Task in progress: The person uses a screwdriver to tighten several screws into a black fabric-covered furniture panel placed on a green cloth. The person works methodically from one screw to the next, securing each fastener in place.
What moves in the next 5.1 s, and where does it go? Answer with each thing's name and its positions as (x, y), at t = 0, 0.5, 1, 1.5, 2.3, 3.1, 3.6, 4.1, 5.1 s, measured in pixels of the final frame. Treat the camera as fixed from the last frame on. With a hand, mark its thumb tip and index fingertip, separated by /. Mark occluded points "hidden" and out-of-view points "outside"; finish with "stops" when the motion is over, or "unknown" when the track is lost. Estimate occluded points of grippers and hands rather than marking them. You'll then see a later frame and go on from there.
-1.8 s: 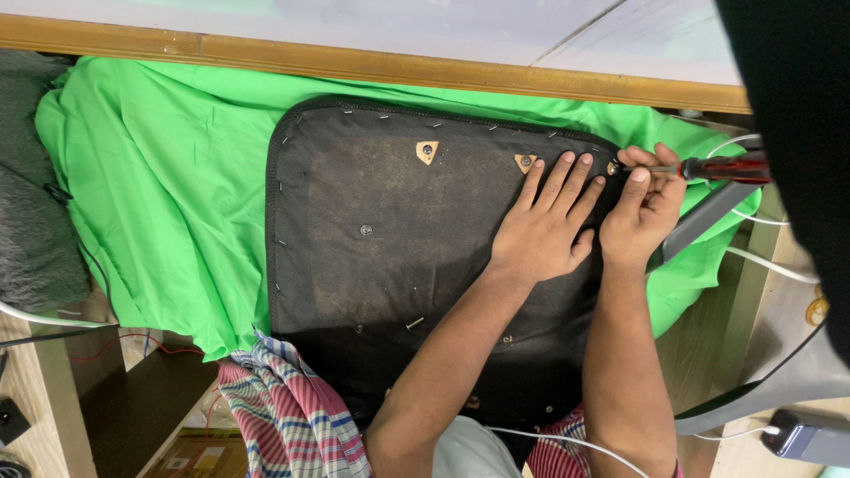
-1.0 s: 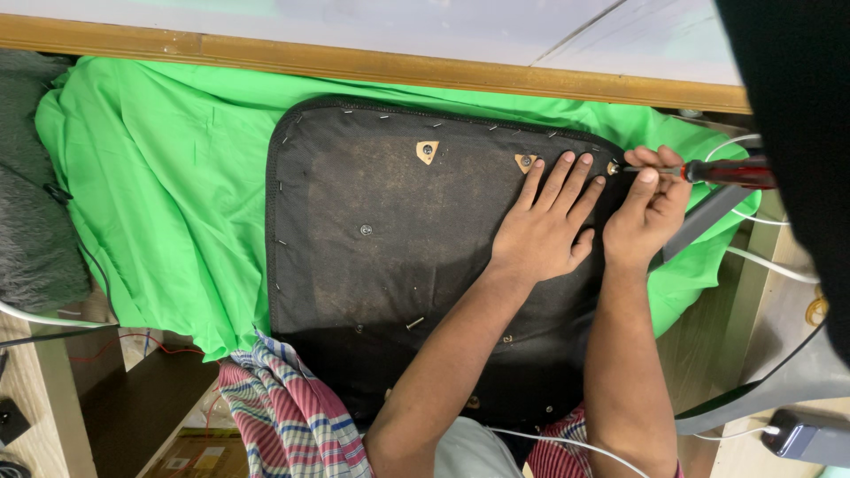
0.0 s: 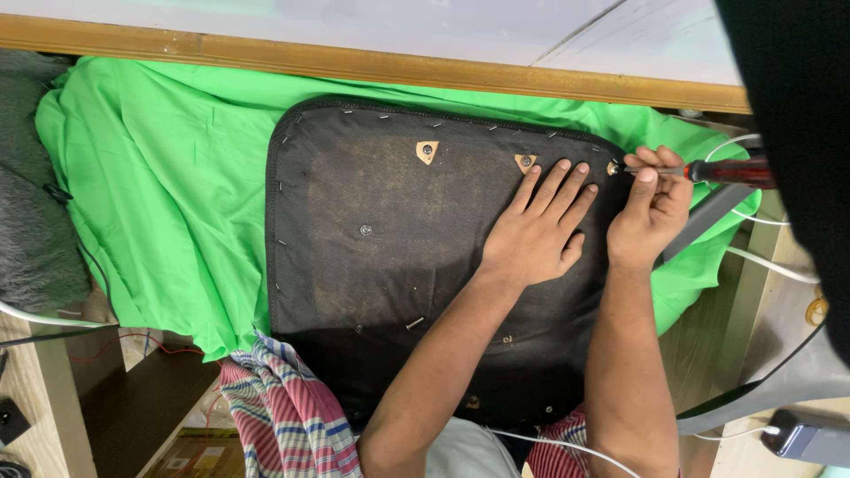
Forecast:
red and black screwdriver: (709, 171) (710, 228) (629, 274) (609, 290) (606, 274) (588, 281) (595, 290) (585, 246) (597, 255)
left hand: (580, 237)/(589, 185) (558, 236)/(573, 193) (517, 248)/(526, 211) (523, 250)/(526, 235) (520, 250)/(523, 238) (519, 250)/(522, 237) (522, 251)/(525, 237) stops
right hand: (648, 170)/(654, 164) (645, 183)/(651, 183) (566, 242)/(573, 236) (552, 256)/(559, 250) (543, 250)/(544, 242) (535, 250)/(541, 246) (533, 248)/(536, 235) (556, 250)/(566, 215) (566, 258)/(602, 238)

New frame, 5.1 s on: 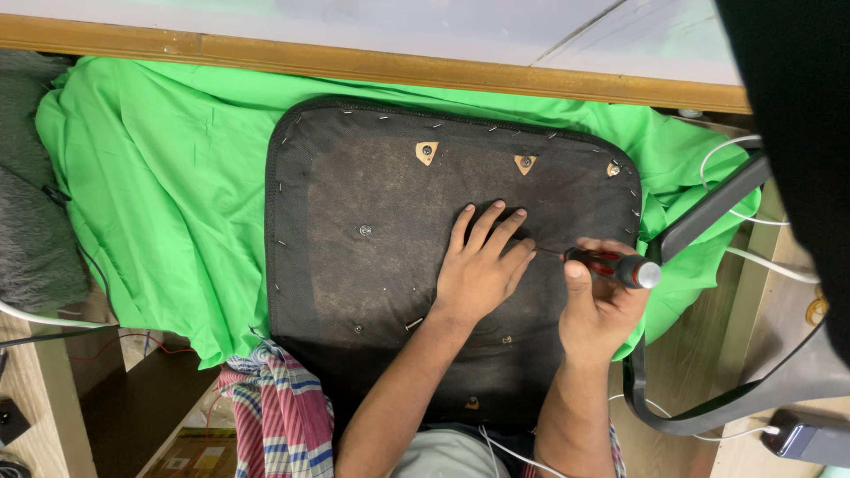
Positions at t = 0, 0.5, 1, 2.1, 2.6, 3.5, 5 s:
red and black screwdriver: (600, 263) (587, 262) (608, 281) (602, 273) (605, 269) (614, 262) (606, 274)
right hand: (569, 265)/(605, 246) (543, 259)/(549, 238) (541, 255)/(552, 250) (538, 251)/(543, 246) stops

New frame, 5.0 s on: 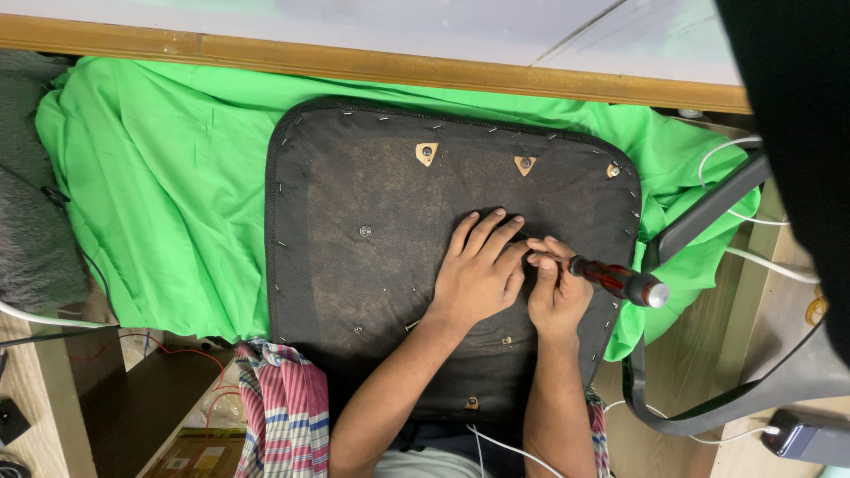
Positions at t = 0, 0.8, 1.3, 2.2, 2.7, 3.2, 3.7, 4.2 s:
red and black screwdriver: (604, 275) (608, 270) (612, 279) (597, 291) (596, 285) (597, 272) (598, 272) (570, 279)

